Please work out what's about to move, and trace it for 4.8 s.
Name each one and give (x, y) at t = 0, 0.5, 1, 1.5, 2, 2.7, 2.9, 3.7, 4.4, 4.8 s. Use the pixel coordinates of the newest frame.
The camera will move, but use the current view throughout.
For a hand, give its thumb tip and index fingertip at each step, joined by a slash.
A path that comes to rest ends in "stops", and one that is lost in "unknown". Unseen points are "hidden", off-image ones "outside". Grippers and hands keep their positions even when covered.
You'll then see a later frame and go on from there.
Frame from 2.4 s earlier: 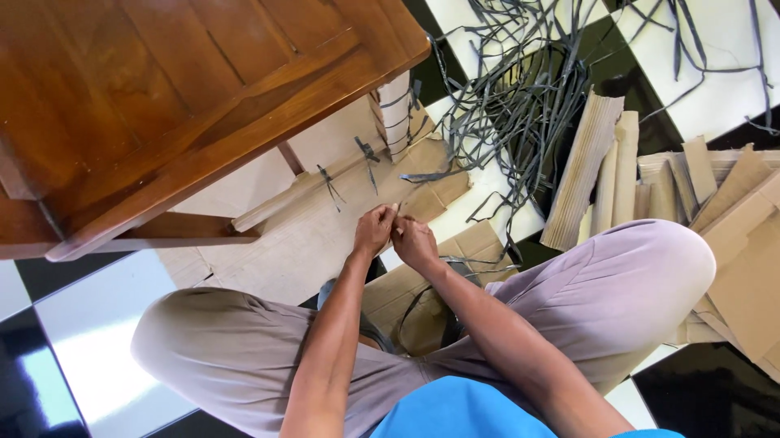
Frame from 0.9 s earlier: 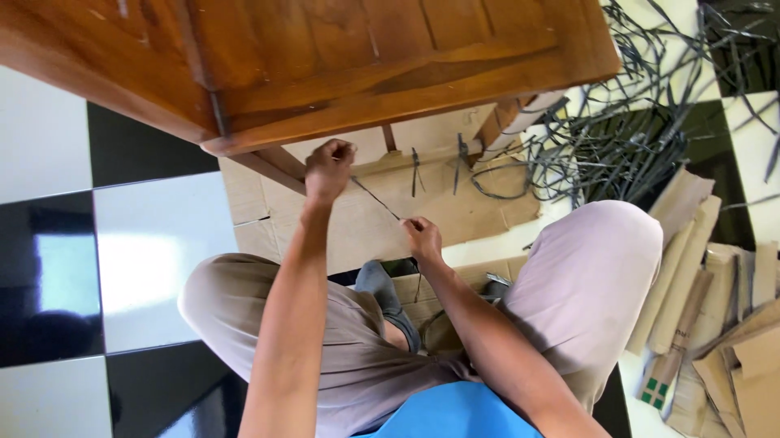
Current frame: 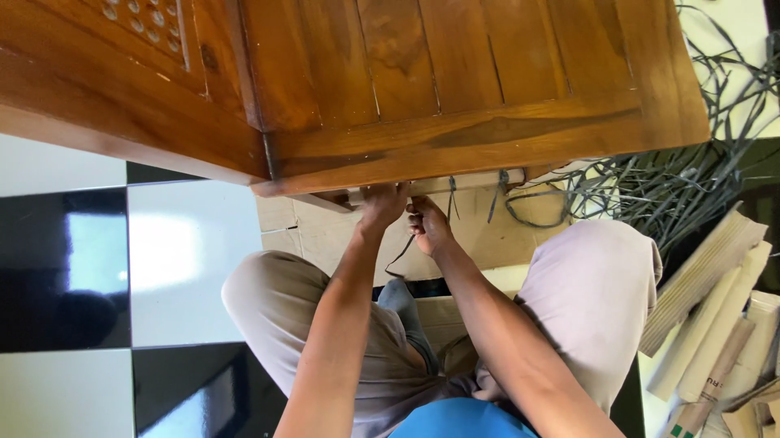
dark gray tying strip: (408, 240) (414, 246) (411, 203) (406, 184) (409, 181) (414, 186) (413, 189) (412, 197) (411, 190) (416, 189)
left hand: (404, 182)/(396, 191) (406, 176)/(390, 183) (406, 177)/(403, 175) (411, 181)/(407, 181) (412, 180)/(411, 176) (413, 184)/(403, 186) (415, 183)/(400, 189) (413, 184)/(412, 177) (410, 191)/(415, 183) (412, 191)/(416, 185)
right hand: (415, 202)/(412, 196) (413, 207)/(410, 197) (414, 213)/(406, 213) (408, 166)/(406, 174) (414, 171)/(409, 186) (419, 203)/(427, 189) (411, 202)/(416, 193) (411, 207)/(409, 202) (417, 201)/(415, 201) (420, 188)/(423, 184)

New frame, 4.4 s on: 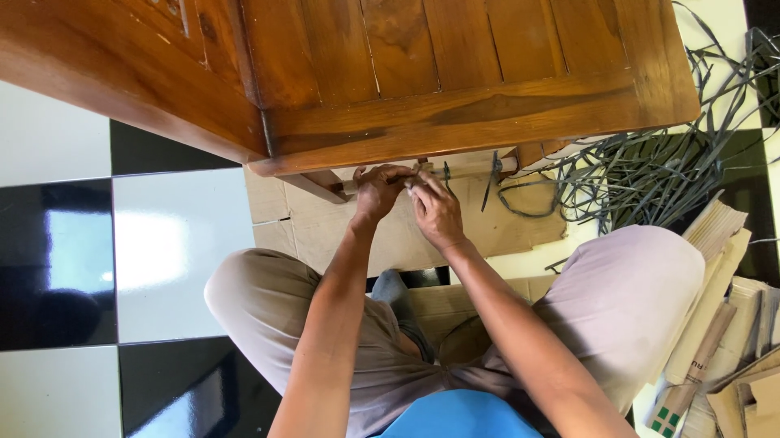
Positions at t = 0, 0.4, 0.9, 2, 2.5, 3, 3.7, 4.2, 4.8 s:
left hand: (408, 183)/(412, 175) (410, 183)/(414, 177) (411, 181)/(411, 176) (404, 181)/(405, 174) (402, 171)/(400, 173) (389, 159)/(386, 172) (402, 171)/(402, 175) (403, 175)/(405, 168) (403, 178)/(402, 173)
right hand: (416, 192)/(414, 192) (418, 180)/(422, 175) (417, 186)/(412, 184) (414, 186)/(408, 186) (416, 181)/(412, 177) (418, 196)/(414, 196) (418, 182)/(417, 175) (406, 176)/(405, 173) (412, 175)/(414, 173)

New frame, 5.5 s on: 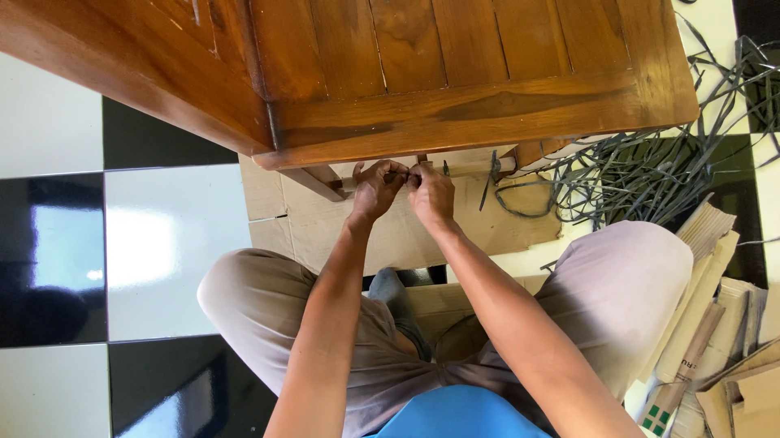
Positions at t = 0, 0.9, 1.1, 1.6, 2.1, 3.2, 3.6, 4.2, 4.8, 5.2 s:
left hand: (403, 177)/(403, 173) (405, 178)/(404, 176) (405, 178)/(404, 177) (400, 173)/(400, 173) (395, 173)/(395, 171) (402, 169)/(398, 170) (411, 171)/(403, 165) (456, 227)/(454, 188) (452, 266)/(462, 254) (456, 264)/(462, 253)
right hand: (410, 178)/(408, 175) (408, 182)/(407, 177) (408, 183)/(408, 177) (407, 187)/(407, 181) (411, 202)/(410, 200) (419, 217)/(416, 219) (439, 232)/(437, 233) (471, 244)/(467, 246) (545, 231)/(546, 227) (553, 231)/(555, 220)

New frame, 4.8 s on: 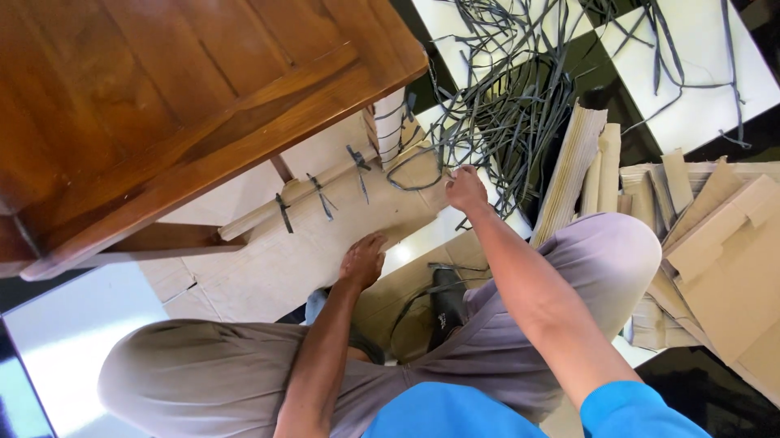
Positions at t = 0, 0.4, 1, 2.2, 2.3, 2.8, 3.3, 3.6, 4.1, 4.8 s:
dark gray tying strip: (451, 168) (449, 154) (378, 212) (269, 260) (265, 257) (256, 244) (261, 227) (279, 240) (275, 227) (247, 231)
left hand: (381, 258)/(385, 242) (381, 255)/(384, 242) (372, 222)/(371, 218) (250, 249)/(253, 250) (250, 251)/(251, 251) (247, 240)/(242, 238) (240, 228)/(234, 212) (248, 218)/(243, 215) (251, 209)/(251, 222) (232, 225)/(233, 227)
right hand: (450, 185)/(452, 178) (454, 182)/(453, 170) (383, 240)/(371, 231) (294, 281)/(295, 278) (282, 282)/(285, 272) (266, 247)/(268, 248) (272, 226)/(271, 226) (264, 226)/(264, 225) (267, 234)/(261, 219) (264, 238)/(263, 242)

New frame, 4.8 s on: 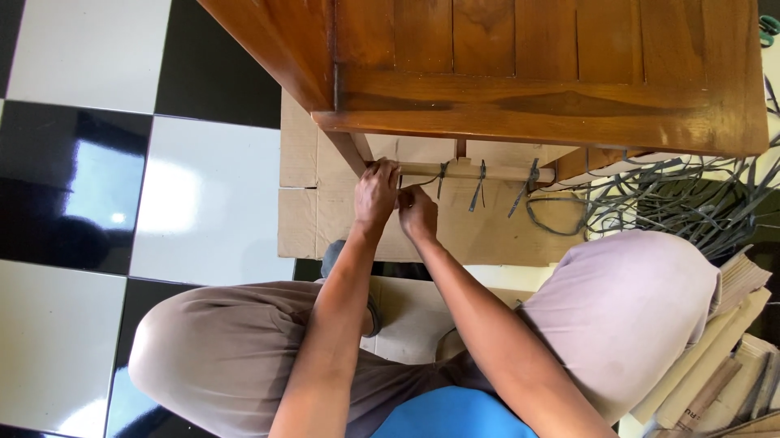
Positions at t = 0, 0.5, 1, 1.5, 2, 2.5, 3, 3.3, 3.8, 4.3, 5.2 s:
dark gray tying strip: (400, 181) (399, 180) (400, 169) (401, 159) (404, 160) (412, 166) (417, 165) (415, 166) (408, 179) (406, 194) (396, 185)
left hand: (398, 169)/(394, 170) (396, 175)/(392, 174) (394, 176)/(395, 175) (399, 177)/(399, 177) (396, 180)/(395, 160) (402, 179)/(398, 165) (403, 179)/(402, 166) (403, 179)/(402, 167) (402, 180)/(403, 173) (402, 182)/(401, 173) (395, 185)/(394, 185)
right hand: (405, 195)/(400, 197) (406, 200)/(401, 193) (410, 169)/(408, 171) (406, 157)/(411, 153) (415, 149)/(421, 155) (413, 205)/(411, 193) (420, 212)/(413, 186) (428, 215)/(414, 183) (433, 211)/(424, 188) (412, 210)/(410, 210) (394, 212)/(392, 206)

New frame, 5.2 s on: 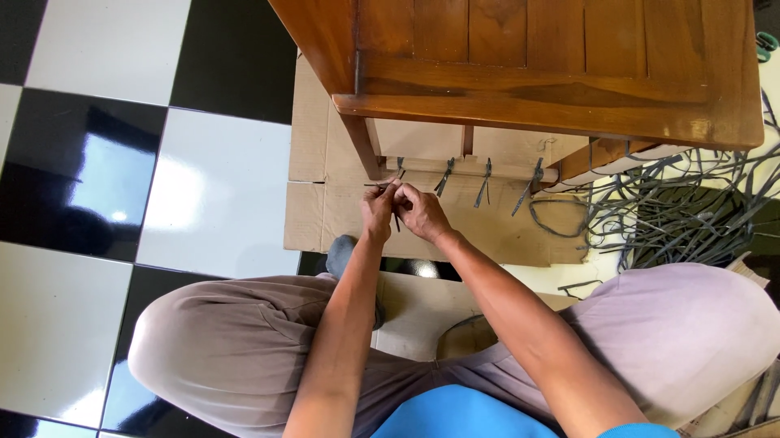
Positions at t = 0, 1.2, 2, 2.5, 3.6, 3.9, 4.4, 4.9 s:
dark gray tying strip: (397, 180) (402, 172) (405, 174) (405, 167) (405, 162) (407, 161) (405, 164) (399, 169)
left hand: (397, 181)/(395, 181) (401, 192)/(401, 179) (403, 166)/(402, 169) (396, 166)/(400, 166) (398, 168)/(402, 164) (404, 170)/(402, 169) (398, 156)/(397, 163) (392, 160)/(394, 157)
right hand: (395, 206)/(394, 201) (405, 170)/(406, 174) (399, 177)/(396, 170) (409, 167)/(404, 164) (409, 175)/(403, 168) (414, 169)/(408, 164) (405, 173)/(402, 168) (409, 187)/(404, 187)

